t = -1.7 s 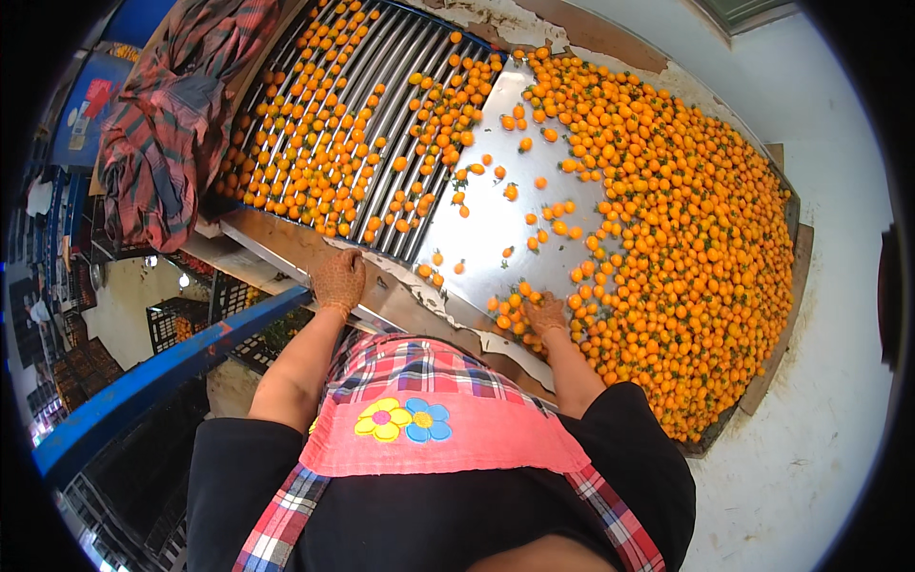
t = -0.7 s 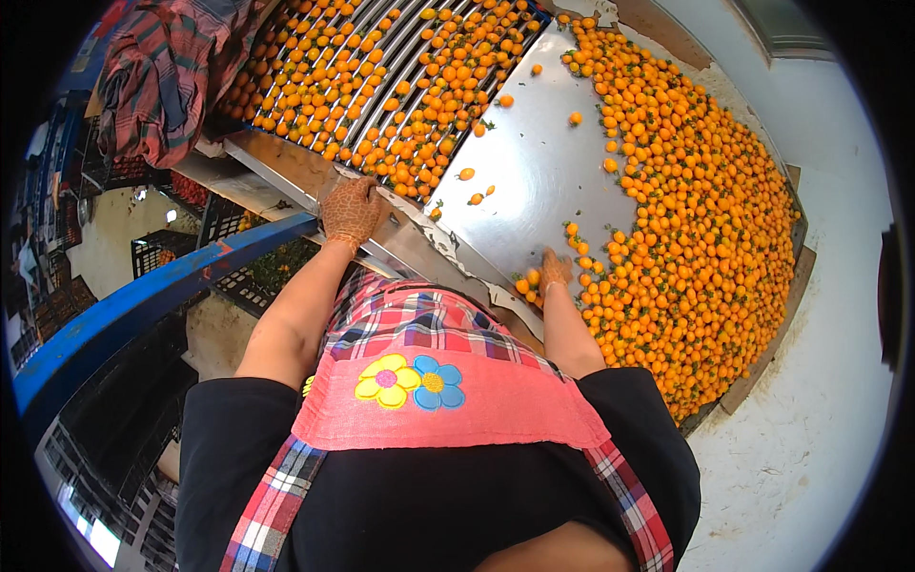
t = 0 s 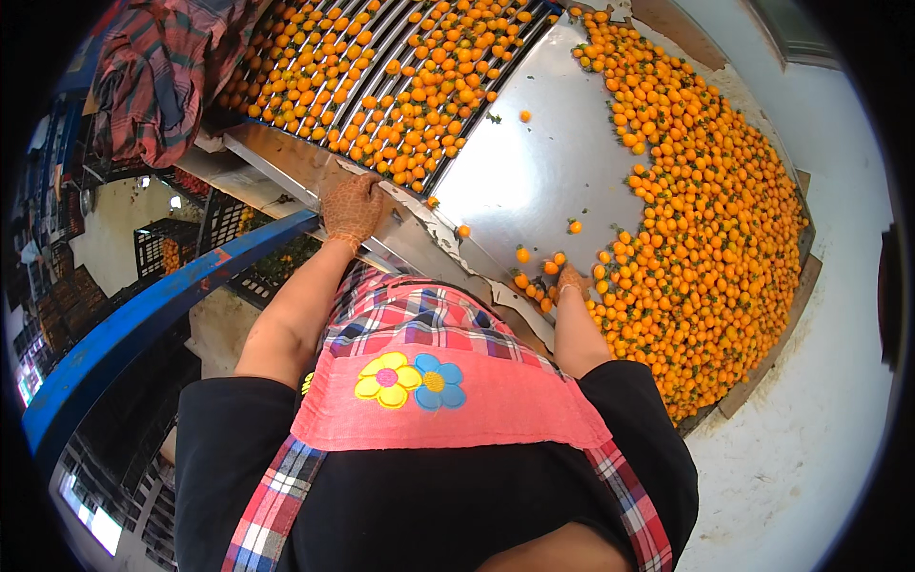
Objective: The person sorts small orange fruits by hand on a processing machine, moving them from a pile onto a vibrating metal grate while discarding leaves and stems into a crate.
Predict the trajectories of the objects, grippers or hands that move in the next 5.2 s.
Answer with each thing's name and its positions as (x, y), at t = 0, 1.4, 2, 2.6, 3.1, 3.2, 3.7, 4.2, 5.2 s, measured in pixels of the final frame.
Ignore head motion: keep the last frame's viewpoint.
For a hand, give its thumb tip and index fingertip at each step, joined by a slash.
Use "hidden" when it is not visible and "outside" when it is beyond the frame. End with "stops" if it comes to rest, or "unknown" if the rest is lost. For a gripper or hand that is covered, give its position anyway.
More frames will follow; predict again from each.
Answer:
small yellow-orange fruit: hidden hidden hidden hidden (429, 47) (443, 51) (333, 259) hidden hidden
left hand: (376, 187)/(375, 181) (371, 157)/(366, 148) (383, 67)/(371, 51) (362, 63)/(359, 59) (421, 43)/(433, 38) (439, 45)/(455, 40) (341, 271)/(344, 261) (375, 207)/(374, 192) (371, 191)/(368, 187)
right hand: (562, 259)/(583, 271) (504, 263)/(508, 264) (533, 293)/(538, 295) (561, 290)/(552, 295) (537, 217)/(541, 218) (543, 229)/(551, 228) (596, 313)/(616, 328) (616, 304)/(627, 326) (581, 110)/(593, 106)

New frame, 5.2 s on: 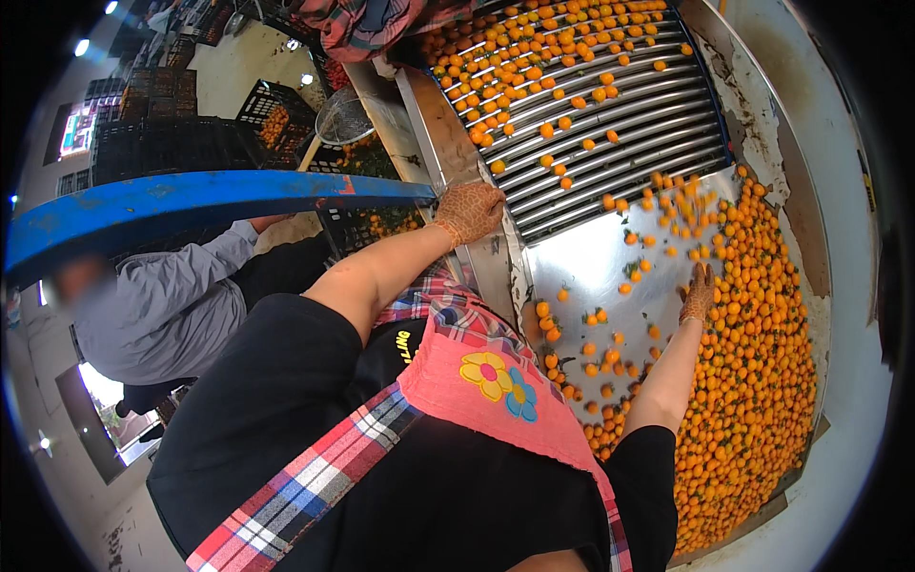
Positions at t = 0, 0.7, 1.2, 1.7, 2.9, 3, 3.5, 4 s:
left hand: (500, 209)/(499, 203) (510, 201)/(509, 196) (500, 198)/(498, 192) (499, 201)/(497, 196) (491, 204)/(490, 197) (489, 202)/(488, 198) (542, 217)/(569, 202) (656, 116)/(664, 93)
right hand: (699, 266)/(709, 268) (579, 350)/(591, 373) (592, 373)/(605, 391) (673, 406)/(664, 392) (621, 322)/(635, 321) (619, 319)/(636, 314) (646, 305)/(662, 304) (646, 309)/(661, 308)

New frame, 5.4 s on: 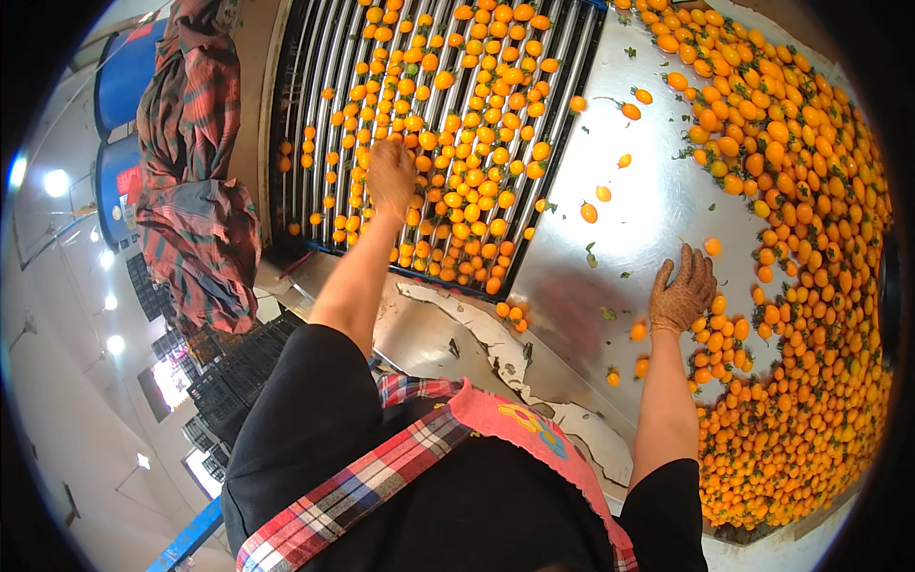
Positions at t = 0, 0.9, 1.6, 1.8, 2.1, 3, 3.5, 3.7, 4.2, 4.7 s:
left hand: (408, 155)/(405, 152) (430, 60)/(425, 34) (502, 104)/(498, 94) (502, 118)/(493, 111) (379, 149)/(363, 130) (425, 141)/(407, 140) (347, 177)/(362, 176) (326, 173)/(326, 176) (380, 213)/(354, 207) (461, 273)/(468, 254)
right hand: (671, 262)/(687, 247) (670, 263)/(684, 249) (670, 262)/(685, 247) (670, 261)/(686, 246) (671, 262)/(688, 247) (671, 260)/(687, 245) (673, 261)/(688, 247) (673, 261)/(687, 247) (675, 257)/(693, 241) (631, 321)/(640, 308)

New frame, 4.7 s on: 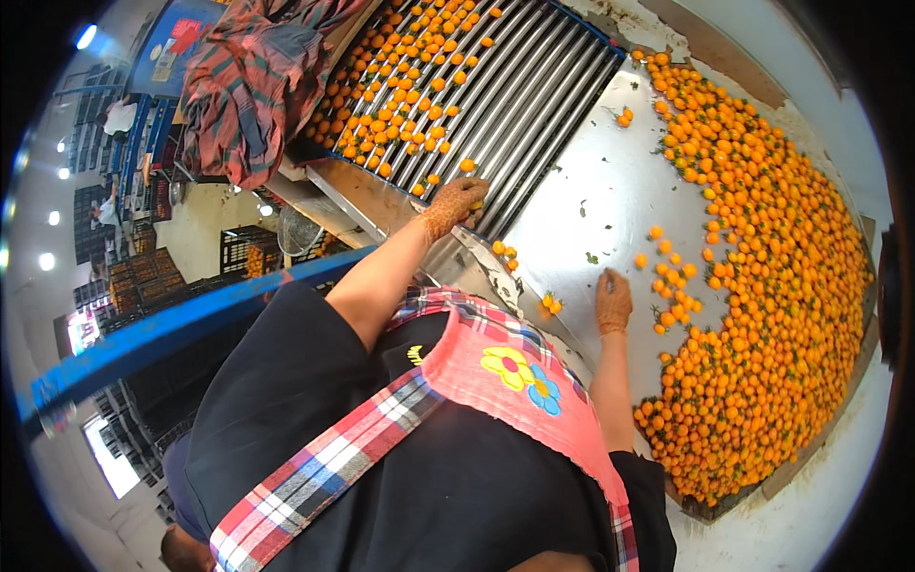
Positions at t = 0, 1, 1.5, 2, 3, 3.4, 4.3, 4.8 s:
left hand: (484, 193)/(486, 187) (444, 234)/(445, 221) (461, 247)/(459, 238) (461, 250)/(459, 245) (463, 253)/(455, 246) (466, 257)/(465, 250) (449, 263)/(453, 256) (448, 265)/(451, 258)
right hand: (603, 277)/(609, 271) (669, 420)/(665, 431) (699, 326)/(695, 326) (722, 249)/(712, 249) (662, 328)/(665, 329) (635, 235)/(639, 231) (652, 221)/(657, 215) (637, 202)/(647, 194)

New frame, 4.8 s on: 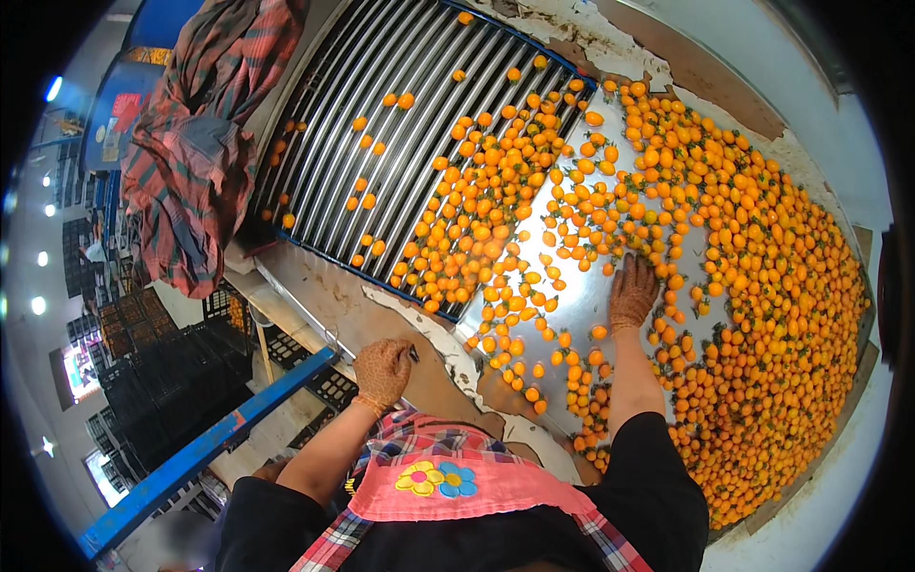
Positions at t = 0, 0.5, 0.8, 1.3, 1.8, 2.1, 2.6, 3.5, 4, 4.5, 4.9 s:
small yellow-orange fruit: hidden hidden hidden hidden (447, 104) (446, 133) hidden hidden hidden hidden hidden
left hand: (405, 354)/(407, 346) (455, 92)/(443, 70) (446, 80)/(444, 75) (420, 71)/(419, 68) (442, 109)/(441, 72) (451, 149)/(442, 91) (326, 293)/(312, 277) (421, 166)/(388, 147) (449, 199)/(431, 173) (462, 237)/(445, 207) (404, 137)/(366, 128)
right hand: (609, 264)/(622, 250) (622, 254)/(636, 250) (626, 254)/(640, 251) (625, 259)/(638, 257) (625, 256)/(640, 254) (626, 255)/(641, 254) stops

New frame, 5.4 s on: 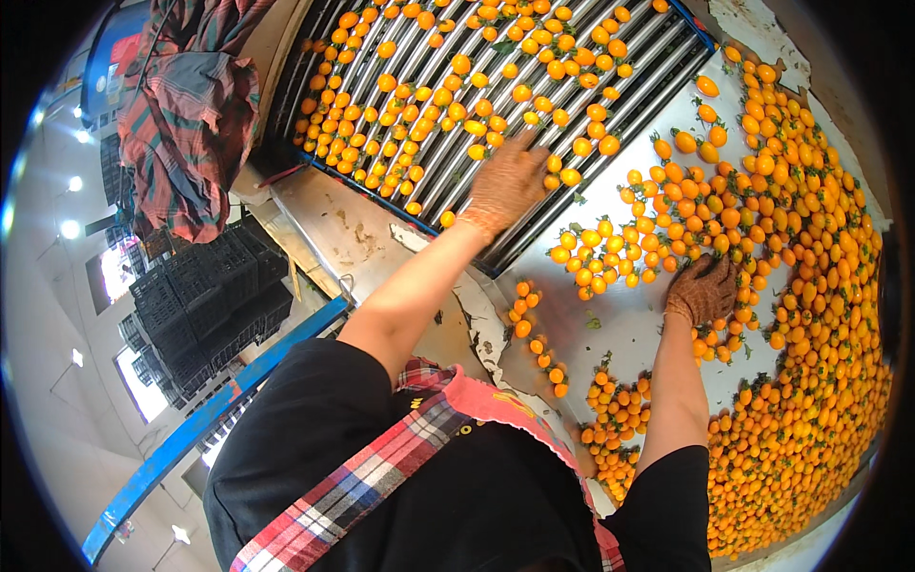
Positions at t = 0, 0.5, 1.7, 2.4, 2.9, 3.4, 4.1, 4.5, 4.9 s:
left hand: (542, 177)/(541, 143) (477, 246)/(474, 217) (409, 281)/(411, 271) (413, 272)/(416, 264) (419, 267)/(421, 257) (421, 260)/(421, 244) (411, 262)/(415, 250) (410, 263)/(413, 252) (400, 266)/(402, 255)

